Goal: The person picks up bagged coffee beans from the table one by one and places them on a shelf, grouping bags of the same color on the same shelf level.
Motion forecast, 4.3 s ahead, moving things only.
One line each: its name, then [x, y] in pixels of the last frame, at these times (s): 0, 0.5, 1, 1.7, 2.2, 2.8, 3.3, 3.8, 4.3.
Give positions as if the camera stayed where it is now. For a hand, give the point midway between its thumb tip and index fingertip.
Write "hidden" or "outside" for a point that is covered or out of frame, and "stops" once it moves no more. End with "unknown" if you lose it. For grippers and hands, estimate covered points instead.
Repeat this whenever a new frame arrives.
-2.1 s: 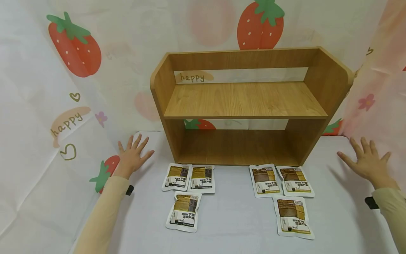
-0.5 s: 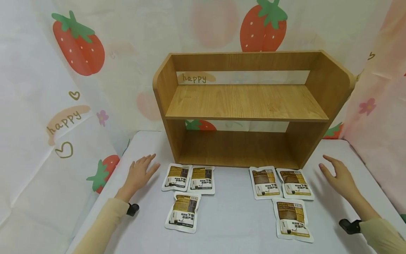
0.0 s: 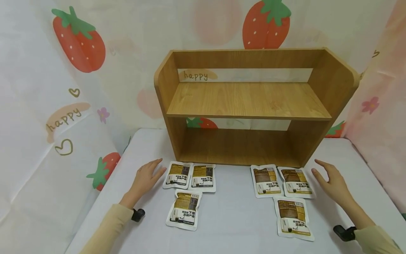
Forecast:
left hand: [164, 161] [175, 166] [189, 170] [207, 176] [219, 182] [231, 187] [241, 190] [251, 195] [261, 202]
right hand: [304, 162] [304, 169] [304, 176] [300, 186] [300, 196] [299, 203] stops

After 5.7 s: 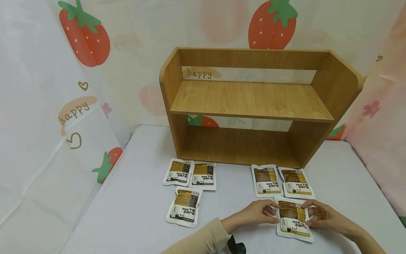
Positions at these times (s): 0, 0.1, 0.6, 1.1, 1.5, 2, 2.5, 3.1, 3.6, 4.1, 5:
white and brown coffee bag: [294, 219] [294, 219] [293, 215] [289, 202] [287, 193] [287, 181] [290, 167] [294, 156] [296, 146] [299, 137] [300, 120]
left hand: [272, 209] [272, 208] [271, 208] [270, 198] [271, 190] [271, 181] [273, 169] [276, 159] [278, 150] [280, 141] [280, 129]
right hand: [295, 210] [295, 209] [296, 206] [291, 197] [289, 194] [288, 184] [291, 173] [295, 162] [299, 154] [301, 146] [301, 132]

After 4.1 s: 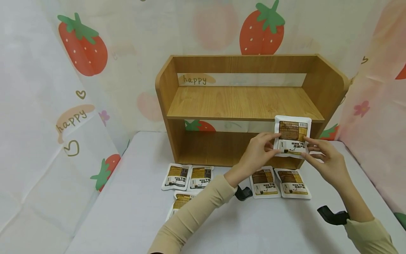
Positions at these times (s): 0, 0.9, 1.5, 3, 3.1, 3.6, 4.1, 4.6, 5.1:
white and brown coffee bag: [292, 137] [292, 120] [289, 110] [286, 102] stops
left hand: [274, 141] [274, 130] [272, 120] [275, 112] [276, 112] unknown
right hand: [294, 145] [293, 132] [291, 124] [290, 109] [290, 109] [290, 109] [290, 112] [291, 121] [295, 130]

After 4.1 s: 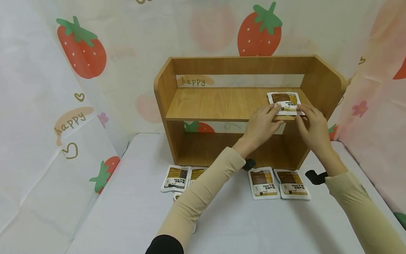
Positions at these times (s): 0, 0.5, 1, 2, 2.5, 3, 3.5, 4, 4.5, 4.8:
white and brown coffee bag: [292, 184] [292, 184] [292, 184] [292, 184] [292, 184] [292, 184] [292, 184] [292, 185] [290, 179] [285, 177]
left hand: [274, 115] [272, 120] [272, 133] [275, 159] [277, 169] [277, 175] [279, 179] [280, 181] [276, 176] [270, 174]
right hand: [288, 112] [289, 122] [293, 130] [291, 153] [288, 163] [290, 170] [290, 177] [291, 182] [289, 180] [285, 178]

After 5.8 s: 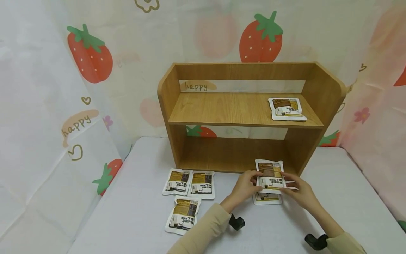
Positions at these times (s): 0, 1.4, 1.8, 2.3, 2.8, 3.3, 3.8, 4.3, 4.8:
white and brown coffee bag: [270, 176] [257, 161] [256, 156] [253, 149] [252, 141] [249, 131] [247, 124] [246, 116] [246, 111]
left hand: [256, 177] [242, 164] [241, 160] [238, 154] [236, 147] [232, 137] [231, 130] [233, 126] [235, 120]
right hand: [273, 177] [262, 165] [260, 161] [259, 156] [258, 149] [255, 140] [253, 134] [252, 128] [252, 121]

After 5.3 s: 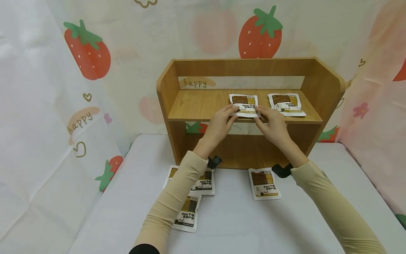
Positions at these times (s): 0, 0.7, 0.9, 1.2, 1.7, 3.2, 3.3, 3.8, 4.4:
left hand: [234, 113] [234, 111] [234, 111] [235, 112] [234, 113] [240, 141] [241, 144] [245, 155] [247, 165]
right hand: [249, 114] [248, 111] [247, 111] [247, 112] [251, 113] [261, 137] [261, 140] [261, 153] [264, 164]

